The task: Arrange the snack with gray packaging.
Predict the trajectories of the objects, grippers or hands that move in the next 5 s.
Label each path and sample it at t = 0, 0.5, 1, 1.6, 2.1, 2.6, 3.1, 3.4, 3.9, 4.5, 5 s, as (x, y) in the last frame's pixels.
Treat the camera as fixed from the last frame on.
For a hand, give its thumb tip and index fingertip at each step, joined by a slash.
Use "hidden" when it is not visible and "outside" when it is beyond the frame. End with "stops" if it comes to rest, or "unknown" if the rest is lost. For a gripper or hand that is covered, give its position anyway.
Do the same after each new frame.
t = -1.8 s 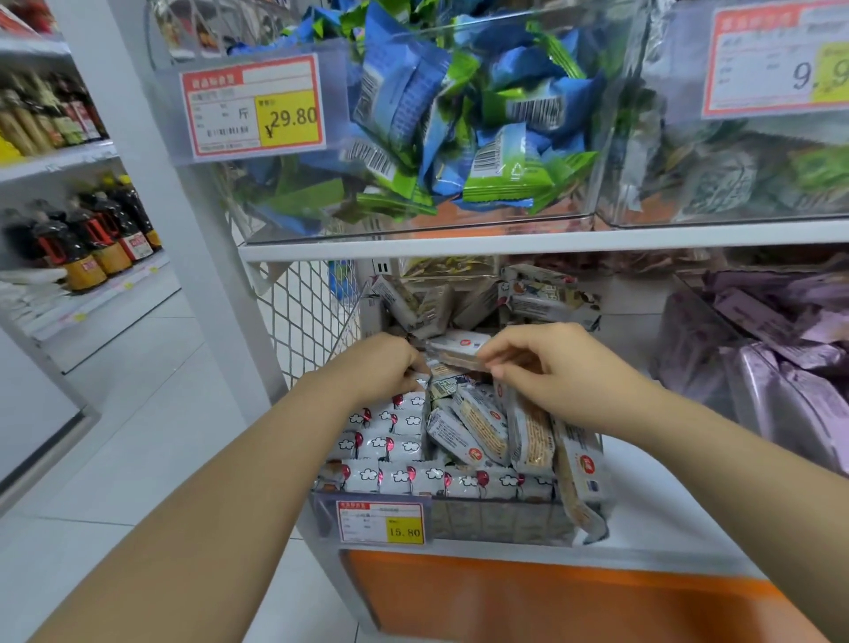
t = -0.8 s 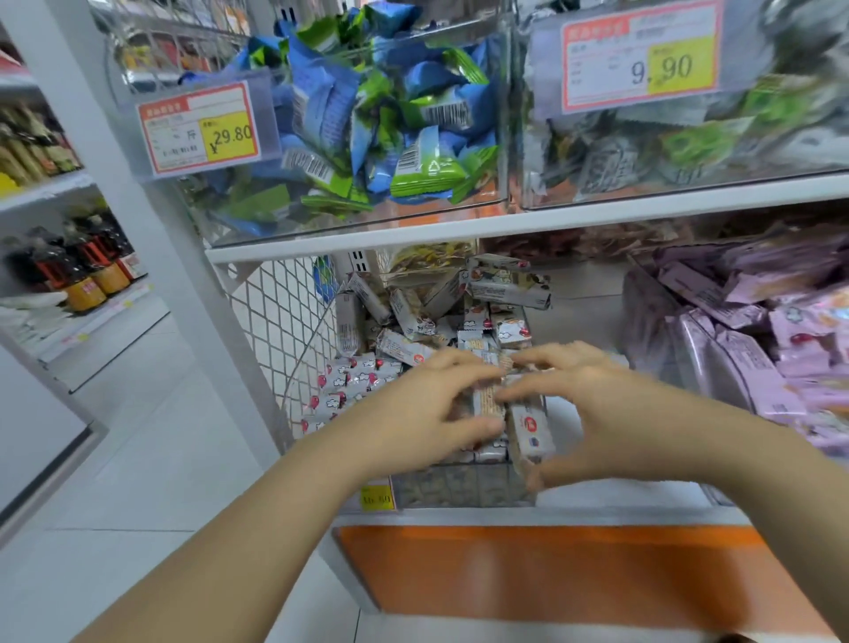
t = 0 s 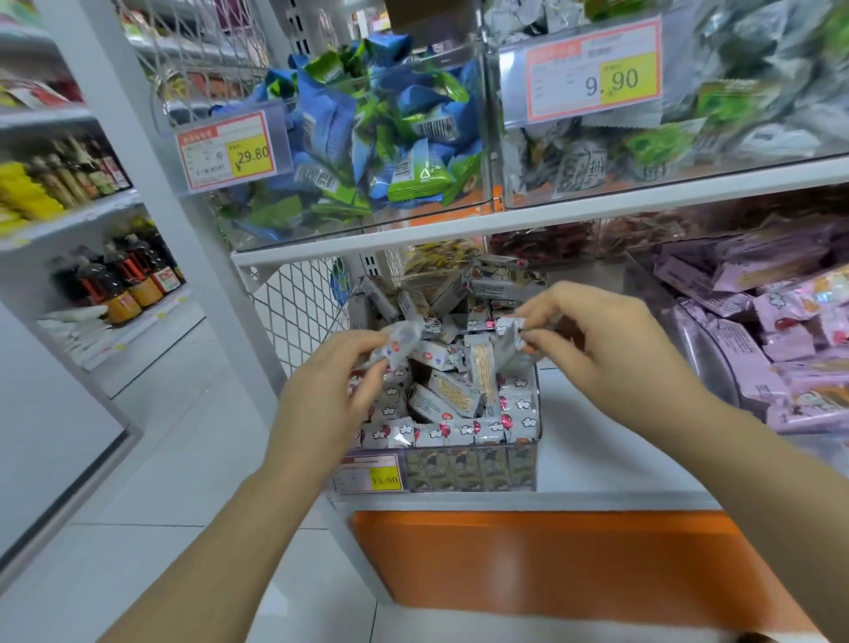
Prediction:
gray snack packet: (394, 345) (339, 384) (330, 379) (327, 380) stops
gray snack packet: (511, 343) (389, 341) (342, 326) stops
gray snack packet: (454, 392) (454, 392) (454, 392) (454, 392) (457, 393) (457, 355) (517, 323) (545, 343) (535, 344) (540, 321) (512, 341)
gray snack packet: (431, 406) (431, 406) (431, 406) (431, 406) (431, 406) (431, 406) (431, 406) (441, 408) (448, 370) (456, 332) (476, 400)
left hand: (380, 363)/(390, 339) (336, 426)/(333, 398) (330, 414)/(328, 382) (344, 414)/(347, 388) (442, 386)/(464, 363) (461, 365)/(466, 330) (473, 342)/(482, 306) (435, 410)/(441, 379) (444, 360)/(447, 344) (438, 339)/(435, 319) (476, 421)/(490, 357)
right hand: (526, 332)/(528, 334) (399, 352)/(408, 362) (342, 354)/(341, 348) (398, 340)/(374, 323) (531, 364)/(516, 348) (527, 357)/(512, 341) (524, 346)/(514, 313) (546, 364)/(538, 329) (535, 364)/(531, 328) (543, 333)/(541, 299) (506, 356)/(503, 317)

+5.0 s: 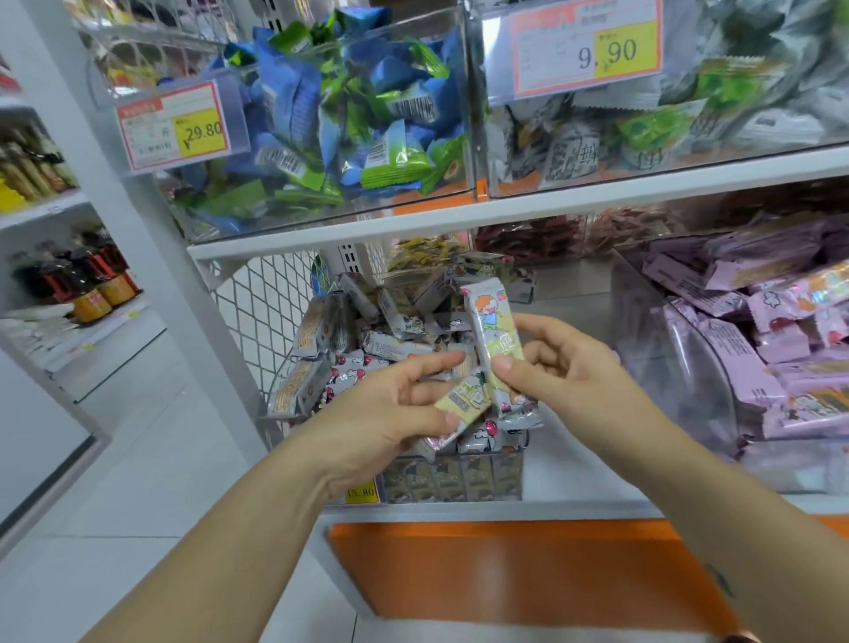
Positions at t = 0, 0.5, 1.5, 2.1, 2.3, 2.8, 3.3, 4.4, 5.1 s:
gray snack packet: (496, 342) (390, 360) (338, 322) (361, 352) (360, 352) hidden hidden (370, 377) (371, 377)
gray snack packet: (458, 406) (358, 363) (322, 325) (339, 336) hidden hidden hidden hidden hidden
gray snack packet: hidden hidden hidden hidden hidden (419, 401) (415, 381) (364, 295) (373, 298)
left hand: (457, 429)/(473, 360) (362, 358)/(357, 310) (347, 326)/(321, 286) (383, 350)/(368, 314) (384, 350)/(367, 305) (431, 386)/(451, 380) (416, 369)/(421, 374) (353, 310)/(360, 307) (390, 381)/(383, 378)
right hand: (490, 359)/(487, 316) (385, 377)/(382, 350) (347, 343)/(336, 329) (432, 342)/(407, 319) (467, 342)/(446, 318) (498, 344)/(483, 328) (495, 349)/(479, 332) stops

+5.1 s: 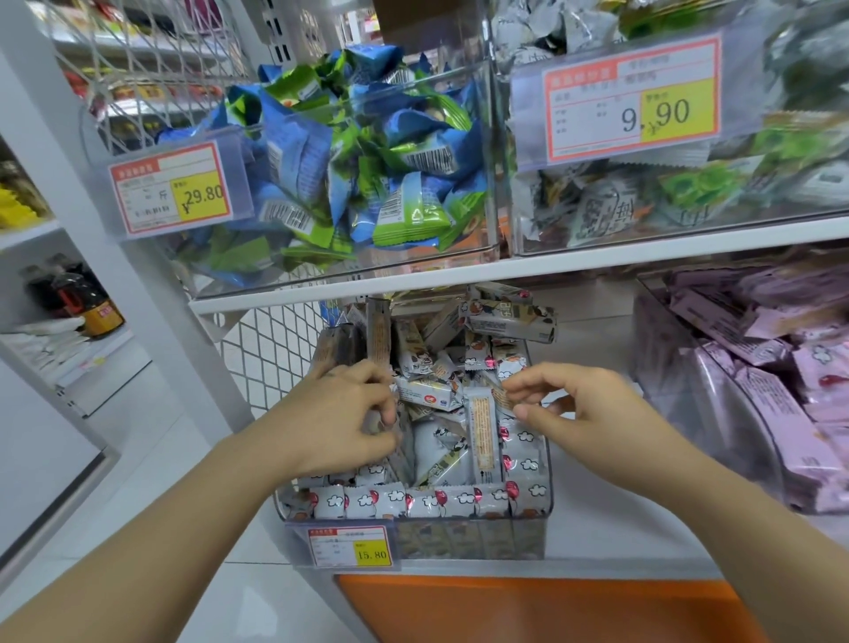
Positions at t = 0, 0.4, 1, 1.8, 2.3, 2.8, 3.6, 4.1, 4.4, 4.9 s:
gray snack packet: (446, 464) (446, 464) (446, 464) (452, 454) (446, 432) (404, 426) (387, 447) (365, 445) (339, 438) (325, 495)
gray snack packet: (483, 434) (483, 434) (483, 434) (483, 434) (483, 434) (483, 434) (481, 445) (469, 447) (473, 388) (418, 435)
left hand: (402, 436)/(395, 426) (388, 430)/(398, 412) (366, 343)/(362, 333) (455, 472)/(442, 445) (452, 427)/(453, 400) (419, 421)/(424, 401) (417, 455)/(423, 395) (401, 430)/(400, 372) (358, 400)/(342, 355) (338, 448)/(337, 403)
right hand: (513, 405)/(494, 388) (510, 407)/(494, 392) (510, 407)/(494, 390) (514, 408)/(498, 391) (510, 407)/(494, 390) (507, 409)/(490, 394) (469, 411)/(448, 389) (469, 431)/(466, 405) (493, 411)/(487, 387) (431, 444)/(451, 368)

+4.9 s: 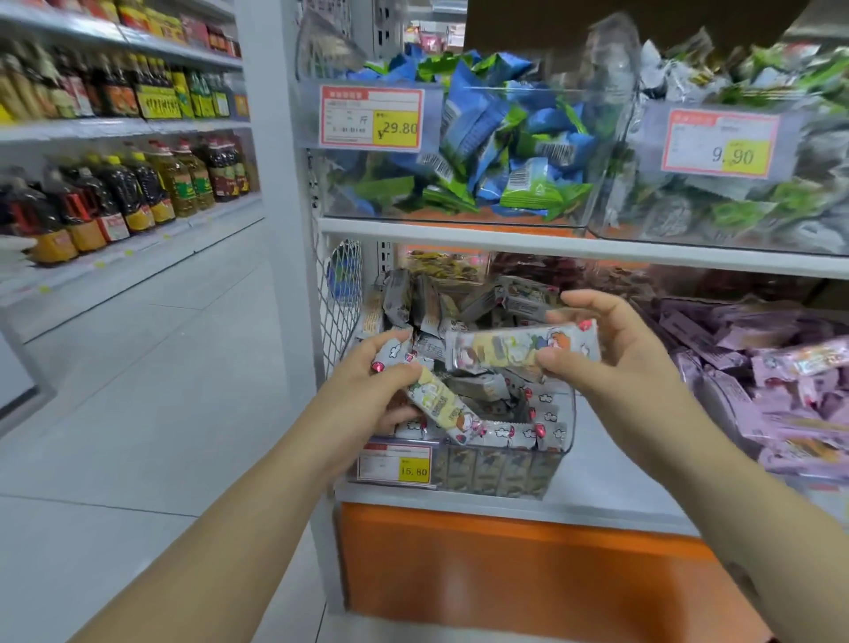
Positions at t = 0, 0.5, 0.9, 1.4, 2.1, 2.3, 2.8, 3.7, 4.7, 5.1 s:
gray snack packet: (456, 354) (456, 354) (456, 354) (456, 354) (456, 354) (456, 354) (456, 354) hidden (449, 355) (485, 338)
gray snack packet: (427, 391) (421, 411) (447, 358) (458, 349) (439, 381) (448, 382) hidden hidden hidden hidden
gray snack packet: (521, 349) (452, 423) (475, 379) (456, 378) (432, 410) (441, 411) stops
gray snack packet: (451, 316) (451, 316) (451, 316) (451, 316) (451, 316) (451, 316) (449, 316) (442, 362) (443, 375) hidden
left hand: (421, 366)/(419, 333) (438, 358)/(450, 361) (485, 393)/(474, 286) (421, 371)/(438, 348) (423, 377)/(432, 365) (451, 387)/(454, 378) (448, 391)/(453, 385) (443, 390)/(452, 387) (445, 369)/(453, 371) (445, 370)/(454, 370)
right hand: (538, 352)/(554, 303) (447, 401)/(445, 351) (457, 386)/(448, 297) (443, 381)/(449, 337) (432, 411)/(434, 404) (450, 406)/(446, 398) (439, 314)/(450, 295) (434, 364)/(451, 374) (474, 353)/(478, 346) (488, 340)/(474, 320)

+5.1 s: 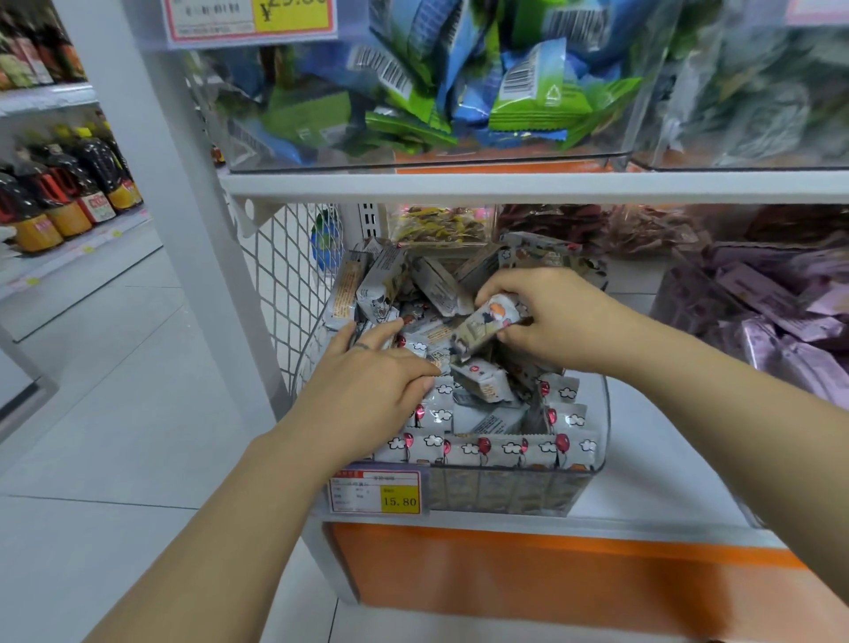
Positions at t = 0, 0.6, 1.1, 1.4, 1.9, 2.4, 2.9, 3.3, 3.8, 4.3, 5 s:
gray snack packet: (486, 322) (430, 351) (447, 346) hidden hidden hidden hidden hidden hidden hidden hidden
gray snack packet: (483, 379) (483, 379) (483, 379) (515, 378) (497, 363) (514, 321) (655, 317) (674, 346) (652, 345) (653, 346) (659, 348)
gray snack packet: hidden hidden hidden hidden (507, 419) (507, 419) (507, 419) (507, 419) (513, 416) (523, 402) (520, 398)
left hand: (435, 367)/(450, 362) (432, 365)/(447, 360) (442, 363)/(457, 346) (511, 392)/(523, 385) (504, 369)/(508, 336) (472, 345)/(523, 305) (518, 371)/(540, 351) (506, 392)/(512, 385) (479, 419)/(485, 403) (508, 372)/(516, 373) (504, 405)/(506, 369)
right hand: (490, 324)/(470, 298) (436, 350)/(441, 341) (554, 329)/(523, 313) (587, 366)/(564, 349) (578, 362)/(560, 347) (584, 343)/(573, 305) (654, 339)/(678, 317) (666, 359)/(689, 343) (650, 361)/(665, 344) stops

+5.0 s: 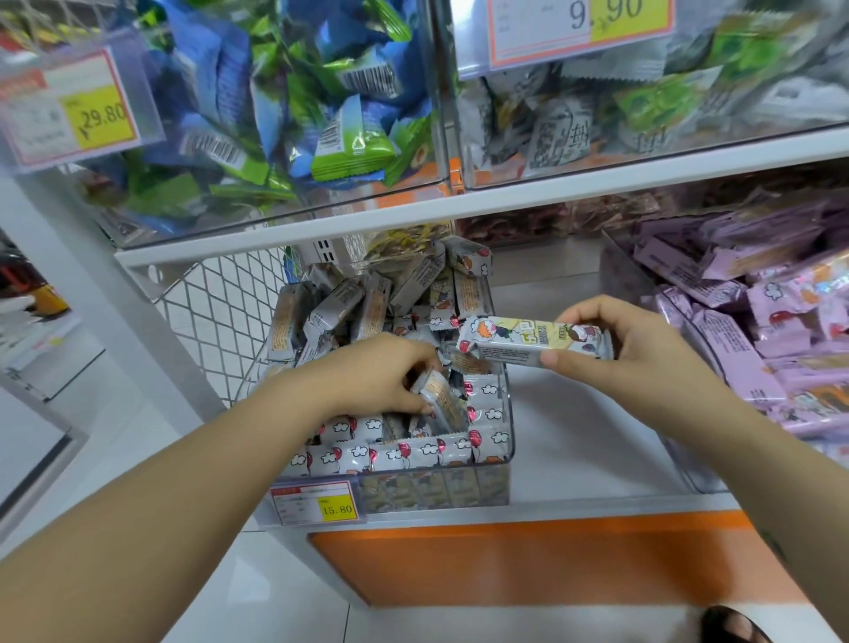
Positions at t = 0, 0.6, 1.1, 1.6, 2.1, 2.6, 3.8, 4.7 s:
gray snack packet: (535, 341) (488, 339) (431, 382) (419, 371) (435, 390) (455, 406) (447, 407) (447, 407)
gray snack packet: (440, 400) (402, 351) (351, 380) (351, 346) (423, 347) hidden hidden hidden
left hand: (435, 407)/(439, 372) (399, 325)/(384, 329) (362, 352)/(377, 346) (379, 321)/(384, 305) (460, 376)/(445, 322) (480, 402)/(468, 387) (360, 385)/(386, 363) (325, 396)/(352, 372)
right hand: (538, 353)/(554, 331) (494, 348)/(529, 341) (447, 390)/(435, 351) (418, 384)/(414, 349) (493, 336)/(493, 314) (508, 405)/(501, 373) (477, 356)/(463, 337) (399, 379)/(412, 357)

